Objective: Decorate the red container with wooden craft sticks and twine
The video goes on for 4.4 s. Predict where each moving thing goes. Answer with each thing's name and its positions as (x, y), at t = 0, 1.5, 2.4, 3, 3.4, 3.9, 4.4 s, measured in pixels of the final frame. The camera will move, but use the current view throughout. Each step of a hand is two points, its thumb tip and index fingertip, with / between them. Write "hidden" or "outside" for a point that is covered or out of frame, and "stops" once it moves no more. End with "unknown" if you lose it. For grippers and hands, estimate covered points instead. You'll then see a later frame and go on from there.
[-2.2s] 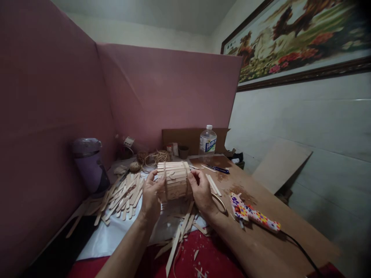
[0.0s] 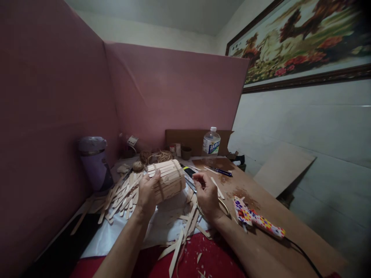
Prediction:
red container covered with craft sticks: (168, 179) (177, 172) (178, 177) (166, 169) (170, 179) (168, 180) (174, 177)
left hand: (162, 169)/(165, 167) (164, 165)/(165, 167) (169, 188)/(171, 177) (171, 162)/(171, 161) (166, 169)/(170, 169) (153, 184)/(156, 164) (162, 191)/(159, 167)
right hand: (195, 177)/(193, 178) (191, 181)/(197, 169) (183, 185)/(188, 167) (201, 173)/(196, 175) (198, 176)/(193, 176) (187, 188)/(182, 172) (189, 183)/(189, 166)

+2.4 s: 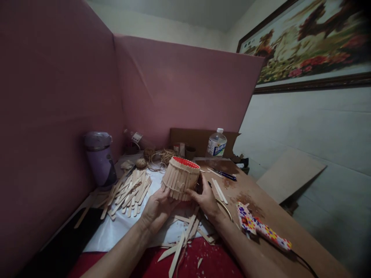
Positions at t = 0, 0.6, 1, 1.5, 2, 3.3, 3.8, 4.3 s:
red container covered with craft sticks: (181, 178) (170, 169) (174, 181) (172, 180) (177, 178) (178, 177) (177, 178) (174, 180)
left hand: (172, 189)/(174, 177) (175, 163)/(176, 162) (170, 170)/(175, 170) (156, 183)/(160, 163) (164, 191)/(162, 166) (169, 179)/(171, 175) (169, 179)/(165, 167) (173, 181)/(158, 162)
right hand: (187, 188)/(193, 168) (205, 176)/(199, 177) (202, 178)/(197, 178) (190, 190)/(186, 174) (192, 185)/(193, 168) (194, 184)/(190, 170) (192, 187)/(189, 170) (184, 194)/(186, 172)

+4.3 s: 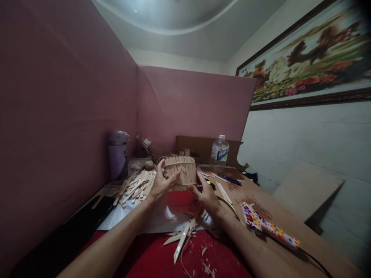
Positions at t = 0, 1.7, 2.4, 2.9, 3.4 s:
left hand: (180, 171)/(167, 157) (170, 167)/(169, 162) (173, 169)/(166, 162) (174, 170)/(171, 162) unknown

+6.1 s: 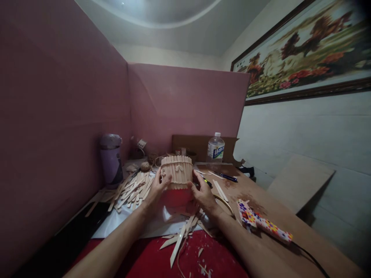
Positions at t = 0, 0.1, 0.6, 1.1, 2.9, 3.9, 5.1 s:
wooden craft stick: (219, 191) (219, 191) (219, 191) (219, 191) (219, 191) (219, 191) (214, 182)
thin wooden craft stick: (222, 191) (222, 191) (222, 191) (222, 191) (222, 191) (222, 191) (217, 179)
right hand: (189, 181)/(190, 167) (189, 180)/(190, 167) (187, 182)/(190, 168) (186, 182)/(190, 168) (192, 176)/(187, 176) (222, 162)/(222, 170) (219, 180)/(219, 181)

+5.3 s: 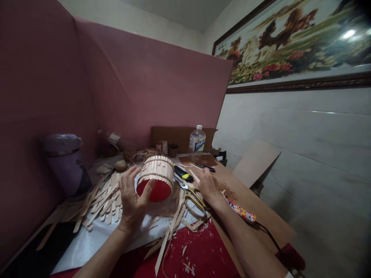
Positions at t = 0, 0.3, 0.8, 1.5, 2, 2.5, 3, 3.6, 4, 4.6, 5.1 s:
wooden craft stick: (194, 176) (195, 176) (194, 169) (168, 211) (168, 212) (165, 216) (174, 210) (170, 202) (166, 192) (162, 186) (162, 190)
thin wooden craft stick: (197, 175) (198, 175) (195, 168) (168, 193) (188, 180) (194, 175) (193, 178) stops
left hand: (151, 180)/(144, 170) (152, 181)/(145, 171) (154, 183)/(147, 171) (165, 189)/(166, 199) (165, 187)/(167, 193) (167, 188)/(169, 197) (165, 188)/(171, 193) (166, 187)/(165, 198) (161, 186)/(164, 192) (152, 179)/(156, 182) (148, 177)/(150, 185)
right hand: (199, 176)/(197, 175) (202, 177)/(201, 179) (195, 176)/(195, 179) (165, 204)/(169, 208) (193, 184)/(190, 185) (199, 180)/(195, 179) (180, 188)/(180, 199) (172, 203)/(173, 218) (168, 192)/(168, 208) (179, 195)/(170, 185) (174, 197)/(169, 196)

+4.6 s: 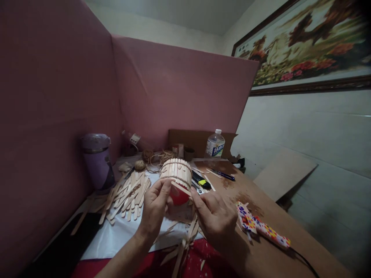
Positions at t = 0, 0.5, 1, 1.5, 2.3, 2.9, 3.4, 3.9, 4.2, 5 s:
gold-handled scissors: (202, 193) (202, 193) (202, 193) (202, 193) (208, 197) (222, 219) (206, 225) stops
wooden craft stick: (183, 189) (182, 193) (185, 192) (185, 191) (173, 191) (174, 196) (185, 210) stops
left hand: (173, 181)/(175, 184) (169, 179)/(170, 187) (154, 174)/(153, 171) (184, 190)/(186, 194) (176, 185)/(175, 194) (179, 190)/(177, 198) (189, 196)/(186, 207) (190, 196)/(184, 205) (190, 196)/(184, 205) (191, 197)/(186, 206)
right hand: (199, 201)/(190, 189) (194, 202)/(188, 200) (195, 201)/(192, 208) (190, 204)/(185, 211) (211, 207)/(211, 198) (228, 221)/(218, 233) (208, 235)/(197, 228) (201, 236)/(193, 226) (206, 235)/(193, 225) (192, 237)/(192, 230)

